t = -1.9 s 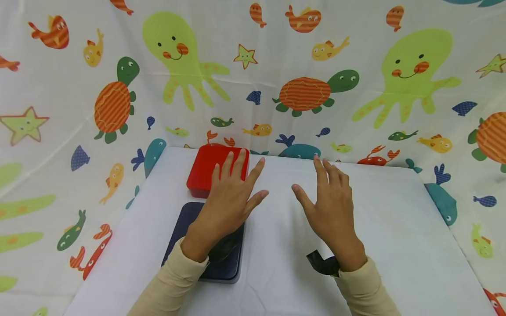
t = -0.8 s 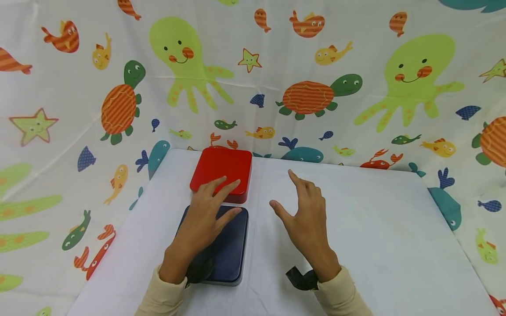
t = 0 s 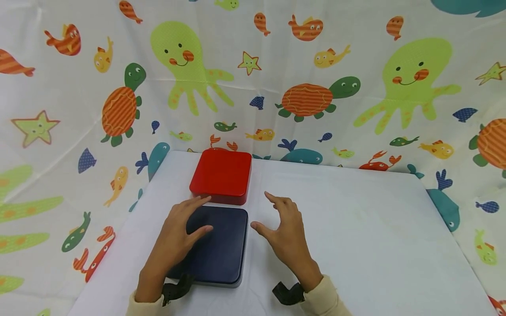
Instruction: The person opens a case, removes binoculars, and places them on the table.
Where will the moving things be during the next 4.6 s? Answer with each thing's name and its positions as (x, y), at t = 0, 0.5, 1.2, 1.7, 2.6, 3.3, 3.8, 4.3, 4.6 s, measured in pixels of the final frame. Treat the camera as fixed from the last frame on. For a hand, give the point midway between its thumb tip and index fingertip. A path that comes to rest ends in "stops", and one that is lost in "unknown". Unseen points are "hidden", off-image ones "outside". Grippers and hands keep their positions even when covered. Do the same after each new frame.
dark blue square case lid: (209, 244) (209, 244) (208, 243) (208, 243) (208, 243) (208, 241) (221, 239) (239, 238) (250, 238)
left hand: (206, 215) (190, 224) (184, 231) (185, 233) (183, 233) (183, 234) (196, 229) (212, 225) (223, 225)
right hand: (254, 209) (241, 224) (234, 234) (235, 233) (235, 233) (235, 231) (249, 228) (267, 231) (279, 230)

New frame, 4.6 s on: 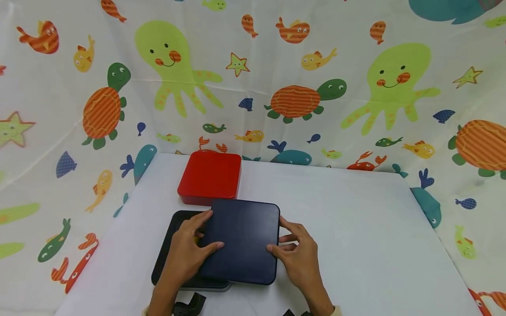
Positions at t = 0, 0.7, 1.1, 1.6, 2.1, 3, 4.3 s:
dark blue square case lid: (240, 241) (264, 241) (273, 243) (282, 245) (287, 247) (291, 250) (290, 252)
left hand: (212, 228) (236, 228) (245, 230) (254, 232) (260, 236) (266, 240) (265, 242)
right hand: (269, 232) (293, 234) (301, 237) (309, 239) (313, 242) (316, 245) (314, 248)

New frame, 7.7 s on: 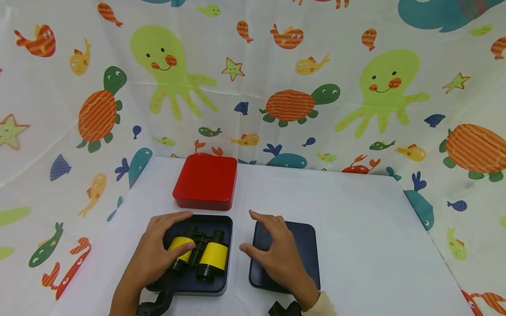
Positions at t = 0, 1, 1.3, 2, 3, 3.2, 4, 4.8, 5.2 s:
yellow and black binoculars: (198, 252) (198, 252) (198, 252) (197, 250) (196, 250) (196, 251) (193, 248) (197, 243) (205, 242)
left hand: (189, 231) (180, 241) (178, 243) (177, 247) (171, 251) (170, 252) (164, 251) (168, 245) (177, 246)
right hand: (239, 229) (210, 245) (208, 248) (206, 253) (209, 252) (209, 251) (207, 248) (212, 242) (222, 243)

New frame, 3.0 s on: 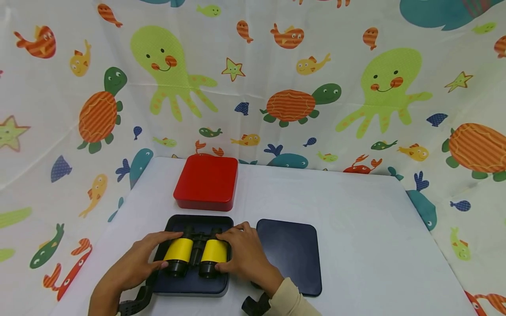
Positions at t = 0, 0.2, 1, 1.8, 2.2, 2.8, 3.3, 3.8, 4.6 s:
yellow and black binoculars: (197, 251) (196, 251) (193, 249) (197, 244) (206, 243) (225, 243) (238, 244) (249, 245) (267, 246)
left hand: (172, 252) (171, 253) (165, 252) (169, 246) (178, 247) (197, 246) (208, 247) (220, 247) (238, 247)
right hand: (210, 252) (210, 252) (208, 249) (212, 243) (222, 244) (242, 245) (254, 246) (266, 246) (286, 248)

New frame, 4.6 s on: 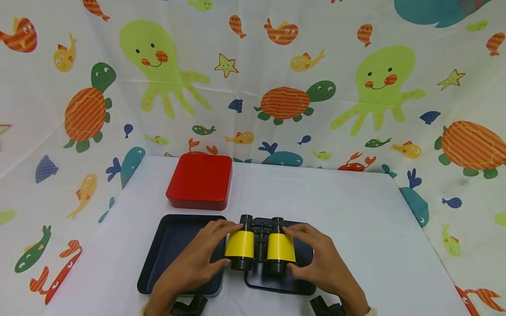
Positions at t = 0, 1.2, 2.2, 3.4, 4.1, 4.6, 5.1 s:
yellow and black binoculars: (261, 246) (286, 247) (305, 250) (324, 254) (334, 255) (343, 256) (350, 259)
left hand: (232, 247) (257, 246) (278, 247) (299, 252) (309, 252) (319, 253) (328, 256)
right hand: (280, 247) (306, 250) (324, 253) (344, 258) (354, 260) (362, 263) (371, 268)

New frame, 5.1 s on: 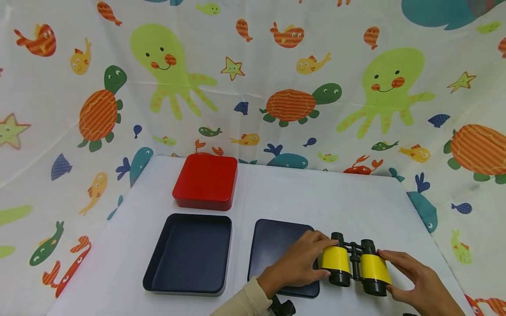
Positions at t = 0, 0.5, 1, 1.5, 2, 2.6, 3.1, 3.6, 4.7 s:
left hand: (332, 259) (338, 262) (340, 262) (341, 261) (342, 260) (342, 250) (328, 233) (315, 216) (290, 203)
right hand: (376, 272) (383, 277) (384, 276) (384, 274) (382, 270) (370, 248) (355, 232) (335, 213) (302, 199)

